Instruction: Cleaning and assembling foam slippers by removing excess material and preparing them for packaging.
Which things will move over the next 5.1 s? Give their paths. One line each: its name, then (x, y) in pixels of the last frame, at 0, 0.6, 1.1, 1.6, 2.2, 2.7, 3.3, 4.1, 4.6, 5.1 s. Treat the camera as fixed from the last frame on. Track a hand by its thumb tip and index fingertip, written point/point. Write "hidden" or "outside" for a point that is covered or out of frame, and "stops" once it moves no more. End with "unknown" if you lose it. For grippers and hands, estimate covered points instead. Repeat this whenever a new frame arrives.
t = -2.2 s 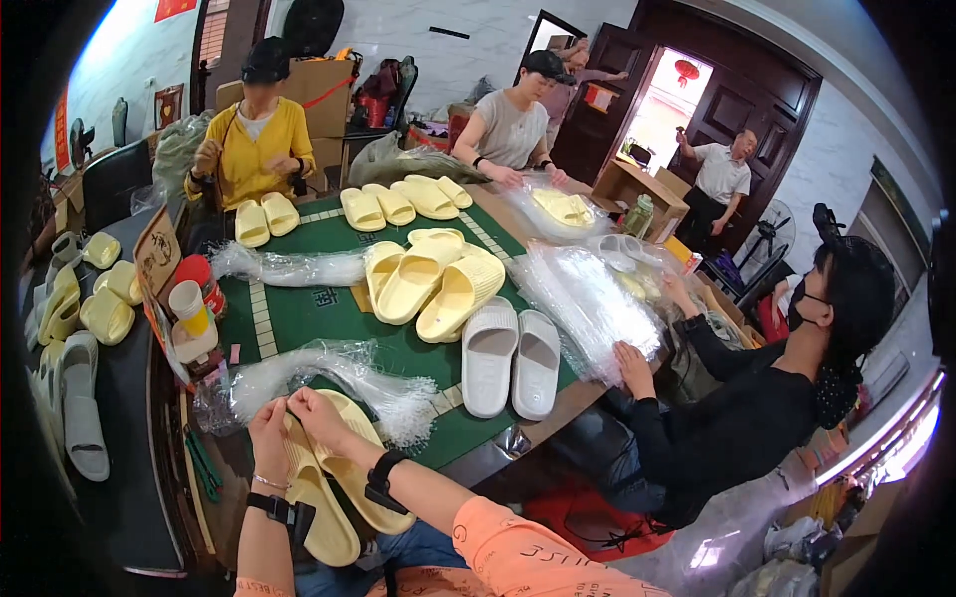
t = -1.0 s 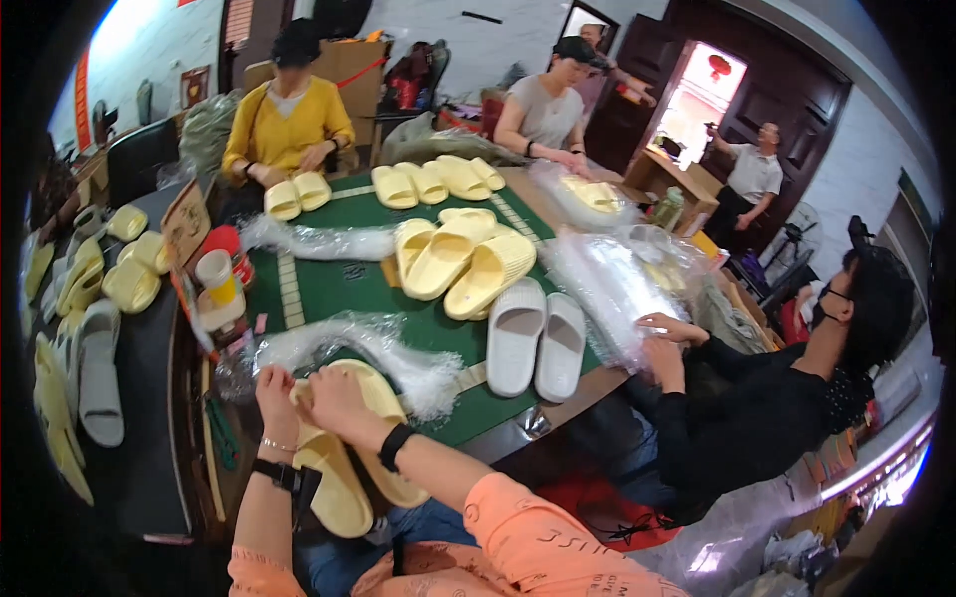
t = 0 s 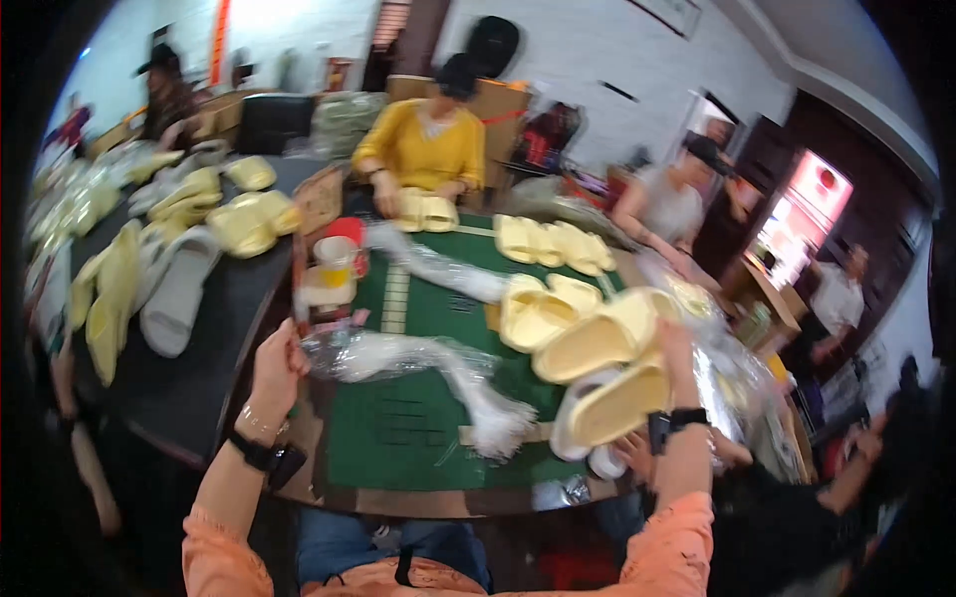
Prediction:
yellow foam slipper: (600, 339) (625, 335) (693, 395) stops
yellow foam slipper: (624, 398) (622, 389) (740, 380) stops
yellow foam slipper: (108, 325) (108, 325) (100, 305) (154, 280) (452, 456) (408, 447) (362, 445) (385, 434) stops
yellow foam slipper: (119, 276) (119, 276) (107, 276) (201, 288) (517, 399) (528, 409) (430, 444) stops
thin clear plastic tie: hidden hidden hidden hidden hidden hidden hidden hidden (505, 412) (547, 405)
left hand: (281, 324)/(288, 346) (178, 311)/(180, 316) (119, 329)/(113, 325) (147, 295)/(161, 286) (399, 452)/(402, 420) (365, 447)/(369, 427) (374, 386)/(371, 379) (471, 446)/(492, 415) (492, 427)/(503, 415) (480, 413)/(492, 406)
right hand: (652, 321)/(650, 333) (644, 330)/(662, 321) (499, 356)/(507, 336) (460, 380)/(469, 358) (485, 417)/(510, 406) (550, 417)/(551, 403) (450, 438)/(466, 420) (516, 427)/(517, 430) (513, 418)/(514, 419) (558, 403)/(548, 408)

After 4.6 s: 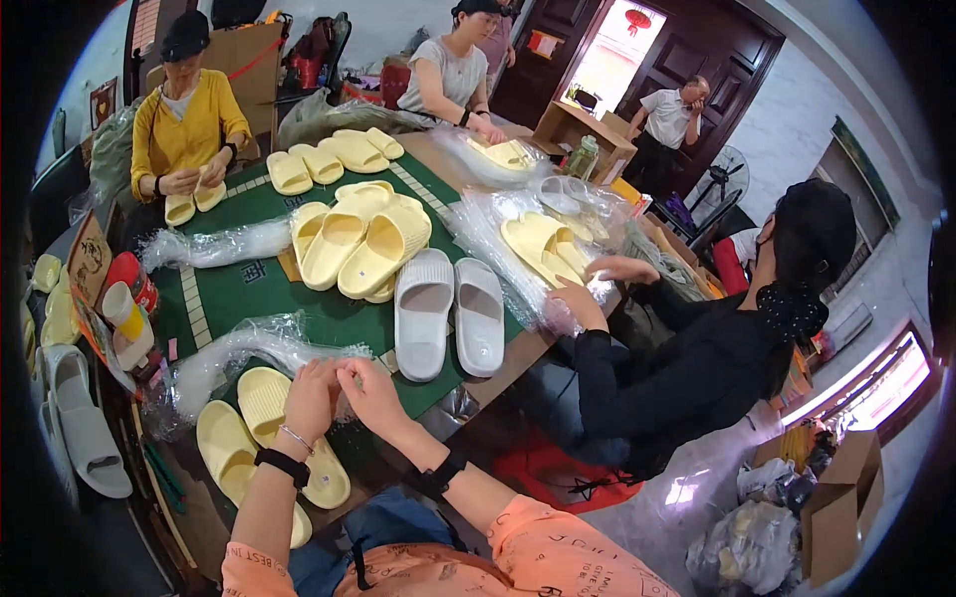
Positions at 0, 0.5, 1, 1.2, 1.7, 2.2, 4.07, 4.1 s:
yellow foam slipper: (239, 466) (239, 466) (239, 466) (239, 466) (239, 466) (250, 475) (258, 477) (258, 477)
thin clear plastic tie: (338, 367) (349, 353) (557, 430) (361, 452) (271, 434) (247, 453) (278, 411) (278, 405)
left hand: (338, 388)/(341, 369) (319, 379)/(328, 365) (321, 367)/(323, 354) (320, 375)/(323, 364) (272, 439)/(275, 439) (212, 407)/(215, 409) (253, 382)/(256, 380) (255, 380)/(259, 379)
right hand: (345, 371)/(348, 371) (358, 345)/(353, 355) (587, 453)/(568, 450) (372, 466)/(393, 456) (281, 448)/(283, 441) (270, 480)/(269, 489) (294, 431)/(292, 440) (288, 424)/(285, 433)

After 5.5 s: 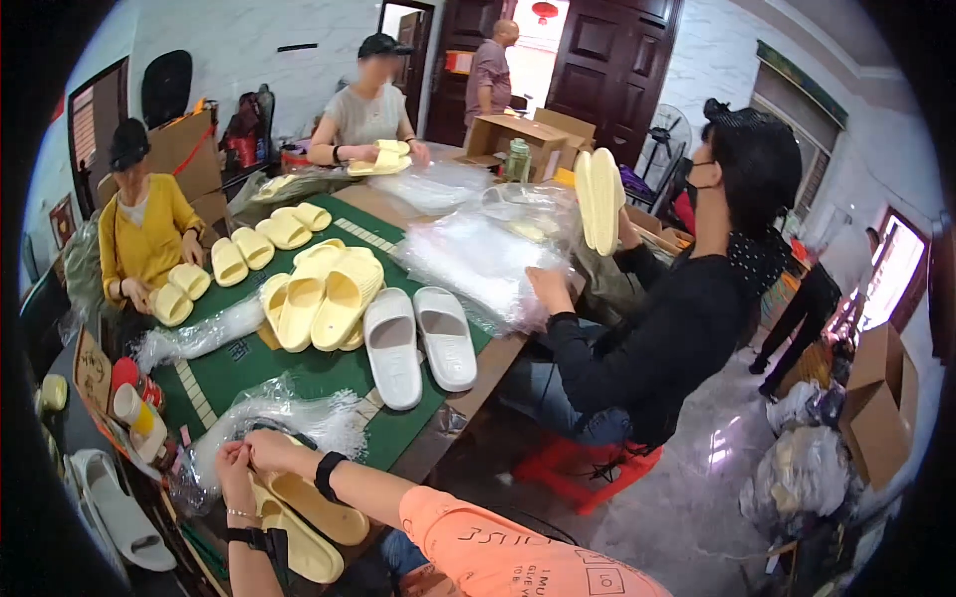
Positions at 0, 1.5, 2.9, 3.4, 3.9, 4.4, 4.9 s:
yellow foam slipper: (291, 537) (291, 537) (291, 537) (291, 537) (291, 537) (277, 533) (272, 420)
yellow foam slipper: (317, 504) (317, 504) (317, 504) (317, 504) (317, 504) (305, 486) (317, 389)
left hand: (247, 449)/(243, 443) (248, 445)/(250, 443) (239, 444)/(241, 438) (242, 444)/(245, 440) (234, 452)/(240, 447) (225, 451)/(228, 444) (167, 467)/(152, 452)
right hand: (251, 451)/(252, 451) (249, 440)/(250, 440) (251, 441)/(251, 442) (254, 442)/(254, 443) (245, 448)/(248, 452) (288, 530)/(282, 518) (318, 425)/(300, 399)

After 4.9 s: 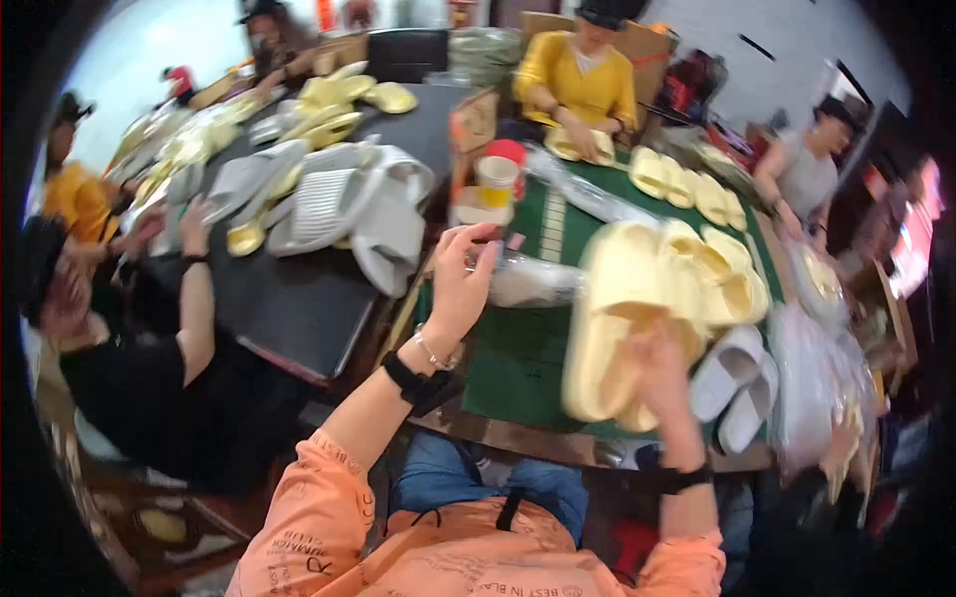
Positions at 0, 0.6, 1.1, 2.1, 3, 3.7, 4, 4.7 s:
yellow foam slipper: (609, 316) (750, 328) stops
yellow foam slipper: (665, 336) (757, 386) stops
grey foam slipper: (391, 219) (391, 219) (368, 224) (538, 403) (497, 375) (496, 384) stops
grey foam slipper: (321, 209) (321, 209) (321, 209) (697, 361) (572, 383) stops
thin clear plastic tie: hidden hidden hidden hidden hidden hidden (646, 354) (730, 370)
left hand: (496, 252)/(494, 230) (332, 249)/(315, 247) (346, 274)/(350, 260) (519, 357)/(532, 348) (515, 313)/(509, 304) (567, 378)/(593, 355) (596, 364)/(623, 342) (596, 351)/(604, 344)
right hand: (633, 356)/(641, 326) (751, 359)/(760, 355) (687, 343)/(700, 318) (715, 370)/(704, 358) (544, 408)/(559, 387) (641, 374)/(641, 375) (641, 363)/(644, 364) (782, 379)/(771, 380)

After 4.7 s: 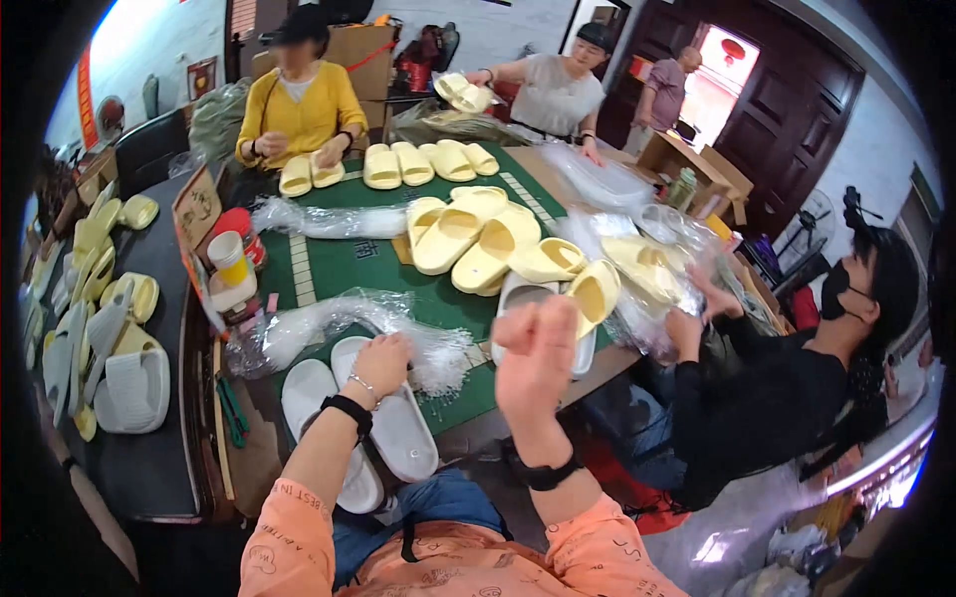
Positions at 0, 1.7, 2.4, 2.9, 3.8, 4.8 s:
grey foam slipper: (388, 410) (388, 410) (388, 410) (388, 410) (385, 391) (389, 409)
thin clear plastic tie: (485, 331) (325, 409) (332, 410) (374, 384) hidden (317, 338)
left hand: (399, 360)/(404, 349) (318, 360)/(318, 371) (307, 363)/(311, 364) (341, 340)/(348, 335) (346, 347)/(352, 349) (290, 329)/(309, 330)
right hand: (554, 310)/(543, 317) (329, 421)/(319, 425) (353, 450)/(344, 441) (410, 418)/(402, 420) (355, 352)/(346, 352) (326, 338)/(324, 347)

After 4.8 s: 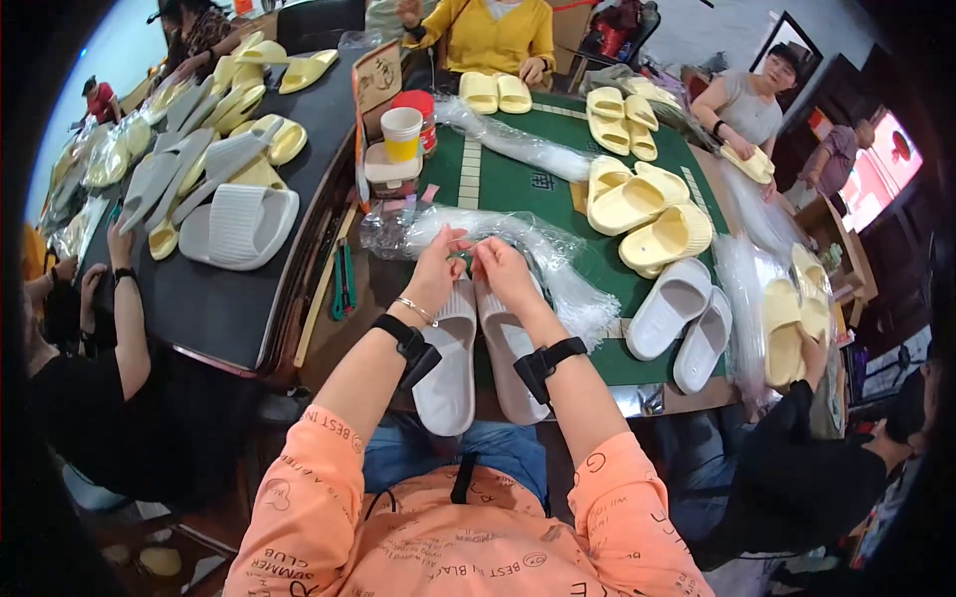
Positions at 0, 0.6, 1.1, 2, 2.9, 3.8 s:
thin clear plastic tie: (471, 246) (476, 253) (488, 257) (474, 258) stops
left hand: (447, 226)/(465, 235) (460, 238)/(473, 242) (481, 260)/(484, 262) (467, 256)/(474, 258) (469, 263)/(472, 262) (475, 262)/(480, 261)
right hand: (480, 250)/(473, 258) (484, 252)/(483, 251) (499, 253)/(495, 253) (483, 262)/(480, 267) (476, 264)/(475, 270) (484, 263)/(482, 267)

